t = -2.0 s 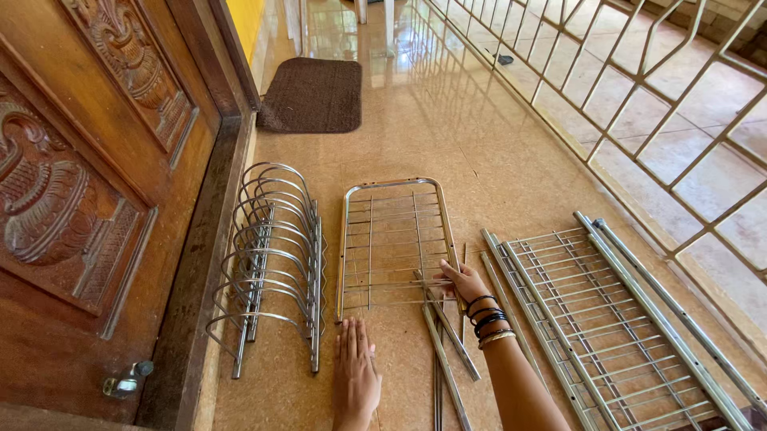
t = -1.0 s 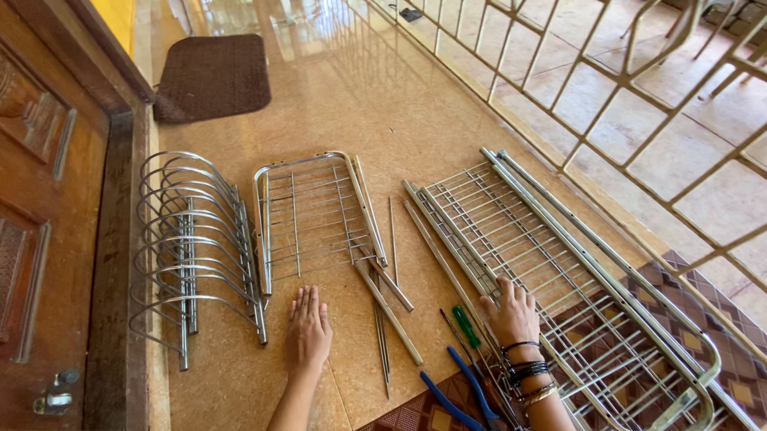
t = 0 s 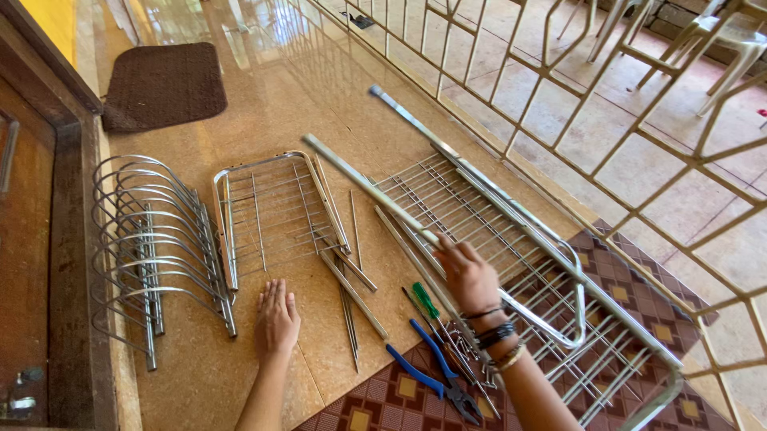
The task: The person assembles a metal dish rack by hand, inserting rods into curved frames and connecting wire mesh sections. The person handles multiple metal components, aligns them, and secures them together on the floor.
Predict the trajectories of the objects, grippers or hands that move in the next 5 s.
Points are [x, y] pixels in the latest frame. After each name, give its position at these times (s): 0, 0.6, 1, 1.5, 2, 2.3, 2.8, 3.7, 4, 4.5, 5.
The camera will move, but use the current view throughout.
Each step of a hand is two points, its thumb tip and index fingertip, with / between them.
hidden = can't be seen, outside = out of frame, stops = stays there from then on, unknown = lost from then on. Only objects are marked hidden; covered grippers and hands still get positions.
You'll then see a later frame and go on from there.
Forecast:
chrome U-shaped frame with blue end cap: [477, 174] [479, 211] [485, 216] [530, 223] [551, 253] [546, 239] [317, 16] [379, 285] [389, 264] [393, 282] [418, 332]
chrome U-shaped frame: [563, 263] [563, 263] [563, 263] [564, 269] [564, 260] [582, 236] [588, 229] [582, 265] [592, 269] stops
left hand: [290, 292]/[279, 278] [293, 293]/[274, 276] [523, 368]/[497, 343] [556, 398]/[525, 367] [536, 357]/[493, 327] [411, 327]/[377, 303] outside outside outside [210, 252]/[137, 241] [257, 336]/[260, 342]
right hand: [436, 254]/[436, 237] [423, 306]/[419, 283] [552, 306]/[557, 291] [601, 321]/[599, 311] [619, 321]/[619, 301] [631, 319]/[636, 300] [632, 295]/[635, 277] [609, 315]/[613, 300] [478, 352]/[477, 311] [471, 374]/[469, 369] outside

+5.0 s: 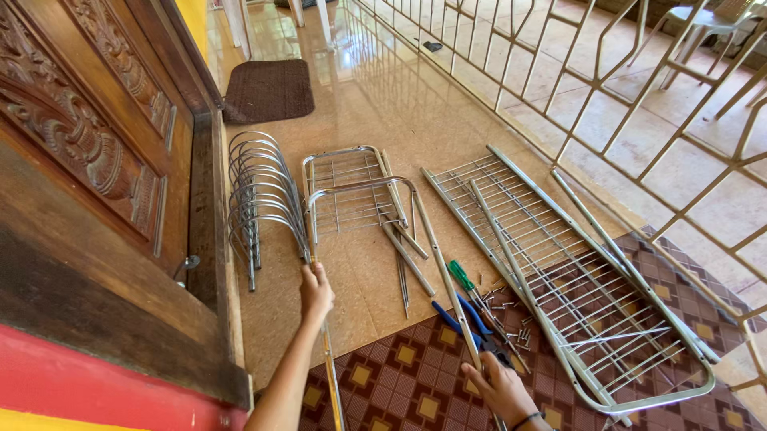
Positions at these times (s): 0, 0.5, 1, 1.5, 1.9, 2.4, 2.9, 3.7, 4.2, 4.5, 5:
chrome U-shaped frame with blue end cap: [446, 275] [436, 282] [441, 285] [438, 284] [434, 277] [433, 279] [451, 249] [386, 148] [320, 129] [311, 131] [320, 118]
thin metal rod: [403, 279] [403, 279] [403, 279] [393, 268] [381, 274] [375, 290] [385, 279] [358, 253] [373, 250] [375, 249] [391, 290]
left hand: [321, 265]/[321, 272] [320, 278]/[327, 293] [324, 280]/[334, 287] [322, 283]/[331, 282] [305, 279]/[326, 273] [309, 278]/[324, 287] [311, 250]/[331, 270] [203, 230]/[252, 247] [235, 244]/[264, 253] [245, 252]/[271, 250] [279, 261]/[301, 261]
right hand: [466, 367]/[480, 368] [448, 328]/[463, 332] [393, 295]/[407, 292] [404, 297]/[413, 296] [419, 292]/[421, 291] [423, 299]/[421, 294] [433, 287]/[431, 284] [437, 261]/[432, 256] [460, 258]/[453, 254] [460, 256]/[455, 252] [429, 316]/[432, 317]

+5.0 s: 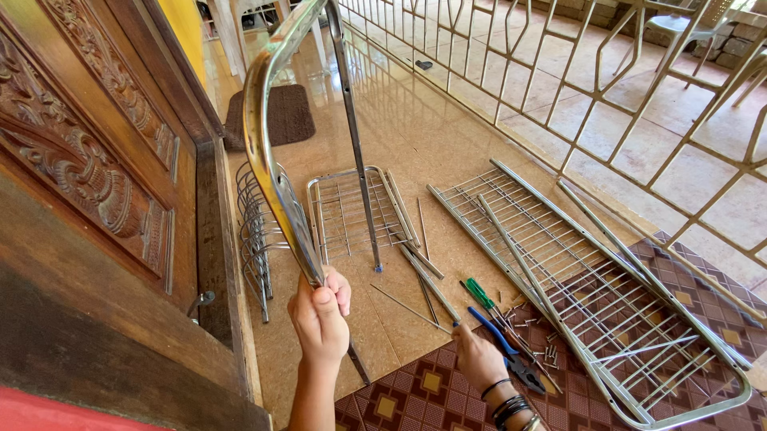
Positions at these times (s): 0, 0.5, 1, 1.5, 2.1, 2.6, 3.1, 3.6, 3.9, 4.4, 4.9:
chrome U-shaped frame with blue end cap: [356, 144] [363, 140] [353, 148] [384, 136] [467, 157] [530, 230] [561, 233] [572, 215] [590, 224] [579, 206] [586, 204]
thin metal rod: [417, 312] [406, 333] [401, 343] [437, 295] [422, 285] [358, 280] [383, 257] [393, 234] [392, 232] [414, 227] [407, 208]
left hand: [321, 292]/[339, 290] [346, 293]/[330, 279] [324, 287]/[312, 270] [251, 289]/[270, 275] [205, 249]/[223, 239] [223, 239]/[254, 231] [261, 227]/[285, 230] [318, 221]/[315, 222] [326, 223]/[325, 224] [278, 216]/[299, 208] [278, 202]/[303, 196]
right hand: [457, 338]/[459, 338] [431, 352]/[433, 333] [433, 353]/[429, 340] [461, 313]/[458, 308] [453, 301]/[447, 287] [390, 298]/[380, 281] [406, 275]/[390, 251] [421, 250]/[399, 226] [413, 245]/[405, 230] [457, 237]/[435, 219] [443, 222]/[420, 201]

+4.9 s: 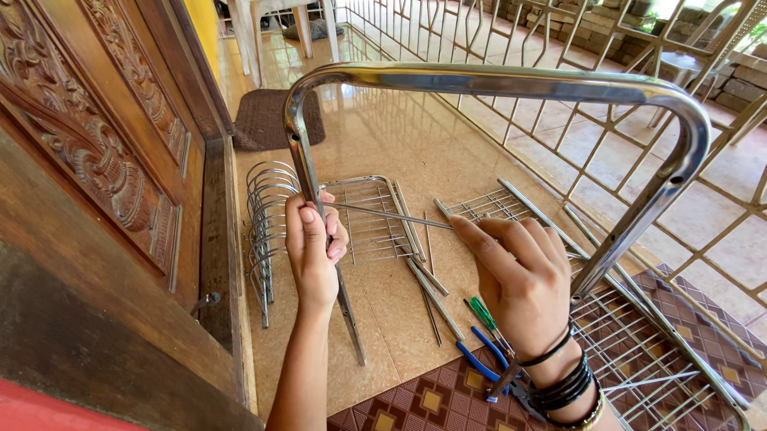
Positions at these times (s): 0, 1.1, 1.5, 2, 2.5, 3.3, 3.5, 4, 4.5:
chrome U-shaped frame with blue end cap: [623, 233] [612, 243] [601, 244] [595, 212] [594, 216] [604, 201] [604, 199] [610, 192] [610, 182]
thin metal rod: [437, 224] [437, 211] [437, 210] [434, 208] [435, 207] [447, 200] [451, 195] [456, 193] [457, 182]
left hand: [306, 208]/[329, 203] [338, 187]/[340, 193] [328, 188]/[325, 195] [327, 180]/[323, 194] [326, 180]/[325, 194] [337, 182]/[337, 190] stops
right hand: [476, 240]/[456, 218] [470, 237]/[435, 201] [464, 229]/[448, 198] [570, 226]/[606, 195] [551, 229]/[607, 199] [583, 215]/[580, 197] [586, 209]/[579, 214] [600, 203]/[578, 228] [604, 187]/[578, 235]

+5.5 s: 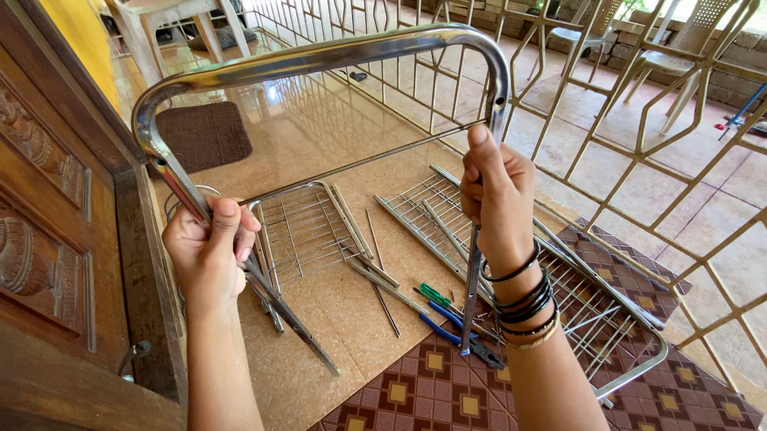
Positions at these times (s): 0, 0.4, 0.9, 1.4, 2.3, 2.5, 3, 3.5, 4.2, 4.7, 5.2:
chrome U-shaped frame with blue end cap: [489, 168] [479, 166] [479, 184] [482, 193] [481, 199] [480, 198] [492, 193] [491, 195] [398, 206] [375, 225] [356, 256]
thin metal rod: [363, 159] [353, 159] [344, 168] [333, 184] [345, 194] [347, 195] [352, 196] [357, 192] [263, 167] [255, 186] [230, 213]
left hand: [225, 202]/[230, 213] [224, 197]/[227, 207] [232, 177]/[229, 185] [449, 187]/[460, 153] [464, 202]/[462, 187] [457, 201]/[460, 190] [190, 250]/[173, 235] [252, 315]/[306, 301] [210, 342]/[245, 350] [212, 363]/[248, 381] [207, 378]/[240, 396]
right hand: [482, 134]/[476, 179] [551, 99]/[466, 109] [517, 125]/[465, 152] [522, 132]/[470, 166] [517, 148]/[471, 172] [514, 152]/[471, 172] [505, 181]/[479, 185] [481, 218]/[466, 214] [492, 323]/[494, 318] [455, 350]/[451, 346] [432, 340]/[432, 313]

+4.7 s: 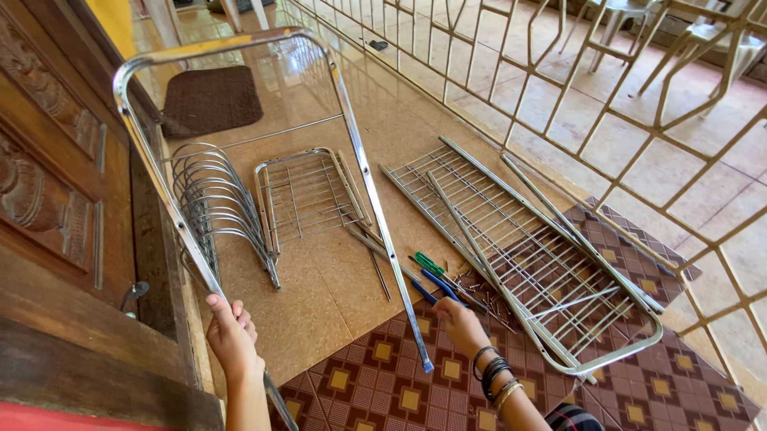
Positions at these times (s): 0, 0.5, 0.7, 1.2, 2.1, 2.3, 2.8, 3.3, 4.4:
chrome U-shaped frame with blue end cap: [368, 186] [350, 215] [371, 231] [368, 232] [366, 218] [361, 206] [389, 186] [424, 162] [440, 152]
thin metal rod: [254, 139] [231, 164] [261, 172] [258, 171] [256, 158] [246, 143] [277, 125] [308, 124] [322, 128]
thin metal rod: [380, 275] [380, 275] [380, 275] [380, 275] [380, 275] [380, 275] [412, 284] [510, 288] [326, 223]
left hand: [208, 296]/[241, 316] [205, 310]/[235, 329] [229, 303]/[255, 324] [218, 304]/[246, 327] [211, 300]/[239, 322] [205, 295]/[234, 316] [224, 284]/[252, 303] [233, 260]/[255, 259] [248, 232]/[258, 219]
right hand: [440, 313]/[437, 309] [420, 302]/[423, 278] [420, 303]/[417, 280] [407, 295]/[410, 283] [411, 292]/[410, 296] [414, 296]/[415, 299] [425, 311]/[438, 321] [602, 245]/[586, 258] [424, 231]/[421, 227]

